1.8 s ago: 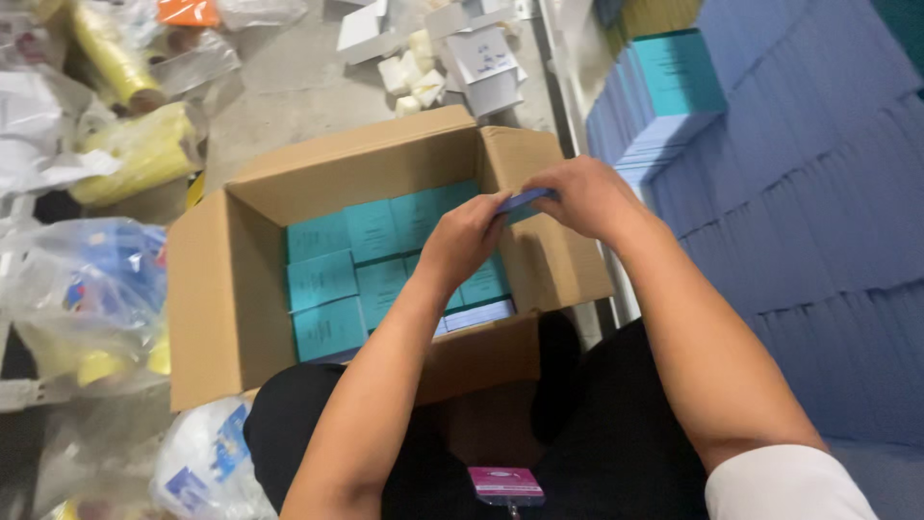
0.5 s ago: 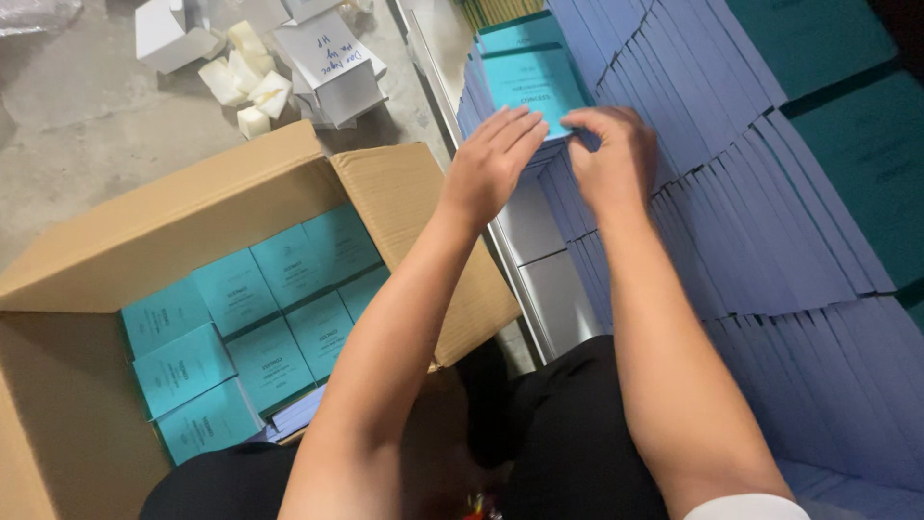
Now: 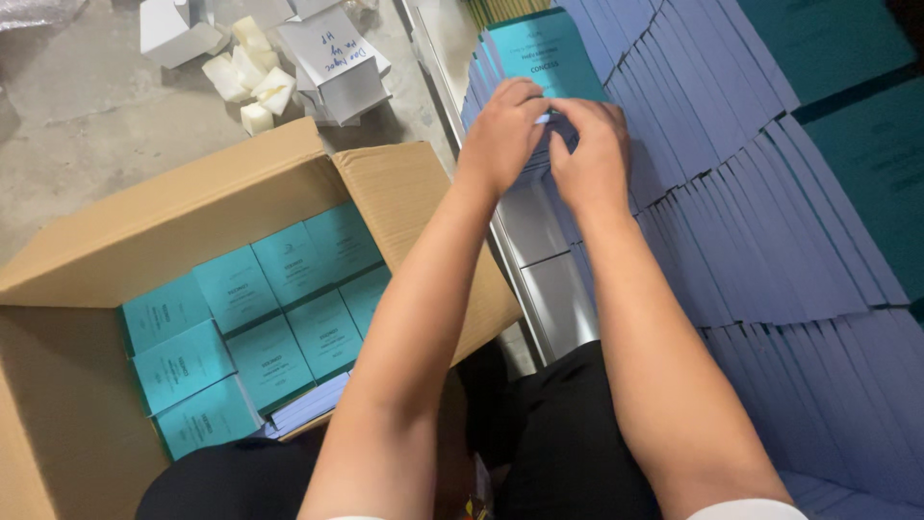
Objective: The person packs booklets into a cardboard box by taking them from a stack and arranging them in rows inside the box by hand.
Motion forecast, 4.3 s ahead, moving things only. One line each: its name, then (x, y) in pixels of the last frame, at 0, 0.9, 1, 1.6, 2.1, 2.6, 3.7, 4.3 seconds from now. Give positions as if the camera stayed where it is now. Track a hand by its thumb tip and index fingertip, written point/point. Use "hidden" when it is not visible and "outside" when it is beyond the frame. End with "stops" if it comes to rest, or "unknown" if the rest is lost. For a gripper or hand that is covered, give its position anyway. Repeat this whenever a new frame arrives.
teal booklet bundle: (208, 420) (208, 420) (208, 420) (208, 420) (208, 420) (208, 420) (245, 391) (216, 396)
left hand: (538, 129)/(548, 102) (517, 144)/(503, 90) (518, 146)/(497, 93) (485, 192)/(463, 133) (273, 291)/(274, 260) (231, 372)/(238, 341) (294, 407)/(289, 396) (245, 403)/(238, 392)
right hand: (556, 136)/(554, 105) (522, 130)/(536, 104) (526, 121)/(538, 102) (500, 129)/(505, 107) (302, 248)/(292, 240) (279, 333)/(270, 322) (312, 381)/(309, 371) (279, 372)/(240, 357)

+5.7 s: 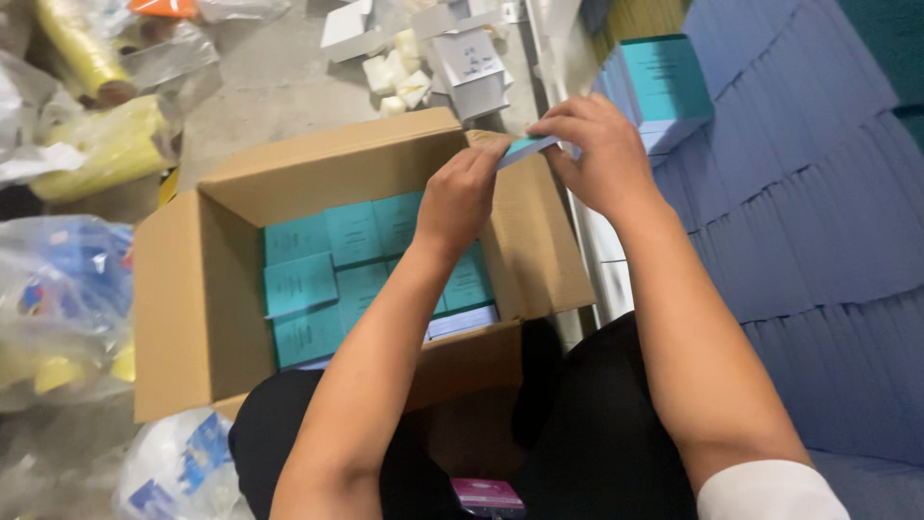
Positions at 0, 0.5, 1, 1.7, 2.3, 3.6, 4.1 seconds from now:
teal booklet bundle: (525, 149) (676, 70) (663, 90) (661, 76) (655, 76) (672, 69) (672, 69)
left hand: (490, 169)/(505, 144) (650, 99)/(676, 65) (640, 131)/(664, 110) (648, 137)/(652, 96) (650, 126)/(617, 92) (415, 184)/(392, 159) (323, 272)/(311, 262)
right hand: (554, 154)/(536, 132) (709, 91)/(718, 60) (702, 134)/(703, 109) (677, 131)/(679, 116) (665, 138)/(671, 119) (638, 411)/(674, 378) (330, 284)/(370, 288)

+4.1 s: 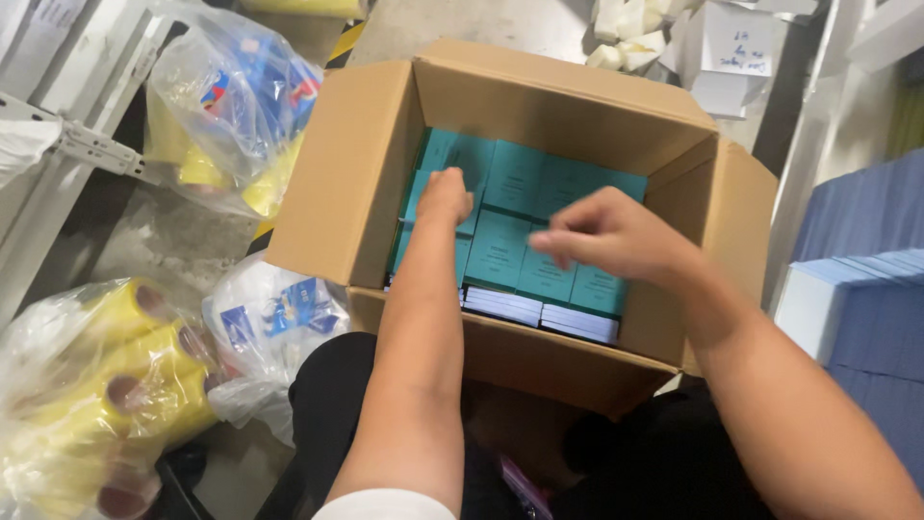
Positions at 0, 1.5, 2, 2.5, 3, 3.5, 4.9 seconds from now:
teal booklet bundle: (440, 202) (447, 202) (468, 194) (552, 187) (772, 263) (890, 302) outside
left hand: (466, 198)/(458, 181) (439, 216)/(445, 208) (442, 208)/(446, 194) (517, 188)/(505, 178) (674, 241)/(695, 220) (762, 281)/(772, 262) (906, 258)/outside
right hand: (536, 246)/(569, 270) (475, 225)/(472, 223) (490, 187)/(488, 180) (583, 213)/(584, 159) (784, 257)/(801, 231) (903, 314)/(910, 287) outside

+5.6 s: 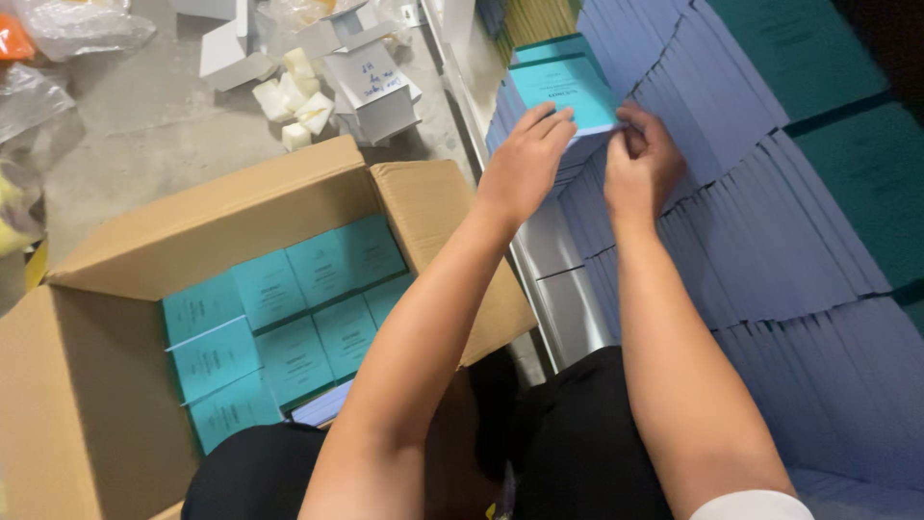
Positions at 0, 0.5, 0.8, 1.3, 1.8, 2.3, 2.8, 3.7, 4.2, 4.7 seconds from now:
teal booklet bundle: (566, 97) (573, 81) stops
left hand: (557, 145)/(570, 127) (564, 139)/(579, 123) (568, 142)/(578, 122) (559, 148)/(540, 101) (457, 201)/(467, 169) (335, 288)/(338, 263) (253, 339)/(253, 311) (342, 365)/(343, 368) (333, 367)/(338, 366) (339, 388)/(353, 362)
right hand: (619, 127)/(622, 113) (603, 143)/(620, 126) (592, 156)/(607, 128) (583, 158)/(605, 129) (519, 224)/(520, 220) (397, 279)/(399, 269) (340, 296)/(336, 288) (378, 361)/(379, 350) stops

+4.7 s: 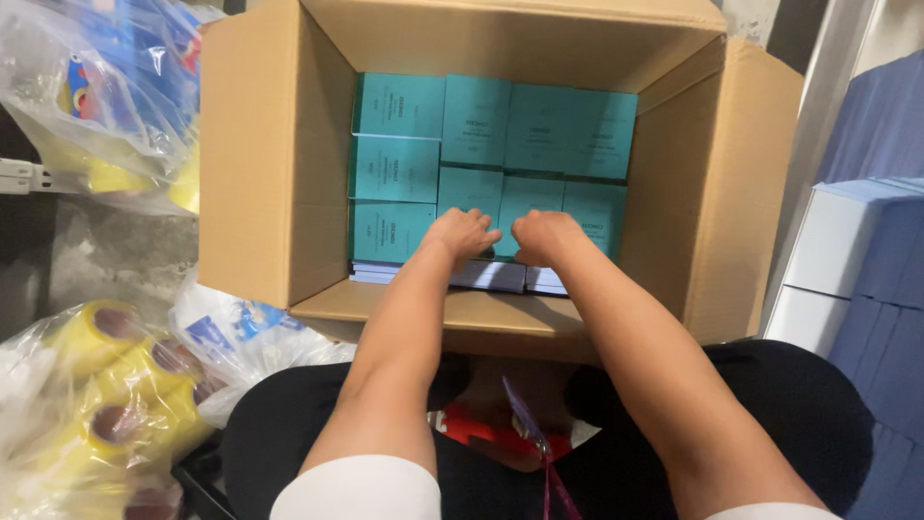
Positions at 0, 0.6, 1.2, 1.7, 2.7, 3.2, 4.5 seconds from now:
teal booklet bundle: (469, 205) (469, 205) (458, 221) (458, 212) outside outside outside
left hand: (460, 257)/(484, 238) (458, 273)/(495, 238) (476, 286)/(491, 235) (461, 219)/(463, 213) (749, 280)/(852, 271) outside outside
right hand: (524, 258)/(528, 245) (534, 252)/(532, 242) (541, 252)/(542, 243) (537, 252)/(539, 236) outside outside outside

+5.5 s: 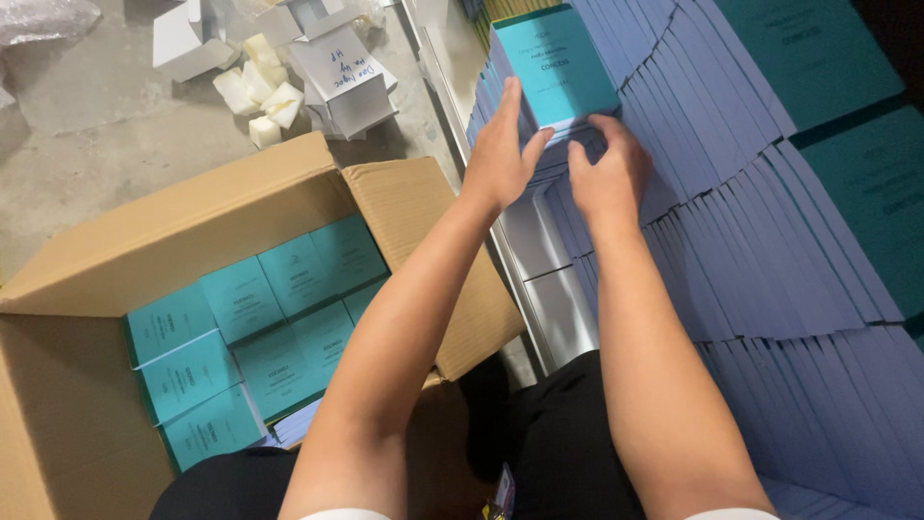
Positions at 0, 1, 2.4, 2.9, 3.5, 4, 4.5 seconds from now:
teal booklet bundle: (241, 299) (241, 299) (241, 299) (241, 299) (252, 294) (232, 304) (144, 338)
left hand: (549, 132)/(511, 77) (430, 196)/(429, 169) (285, 328)/(290, 325) (312, 315)/(311, 314) (311, 325)/(312, 319) (289, 310)/(293, 297) (158, 318)/(148, 300)
right hand: (572, 144)/(593, 121) (519, 130)/(525, 75) (326, 331)/(319, 316) (339, 329)/(326, 314) (326, 330)/(322, 311) (311, 309)/(301, 289) (265, 286)/(260, 271)

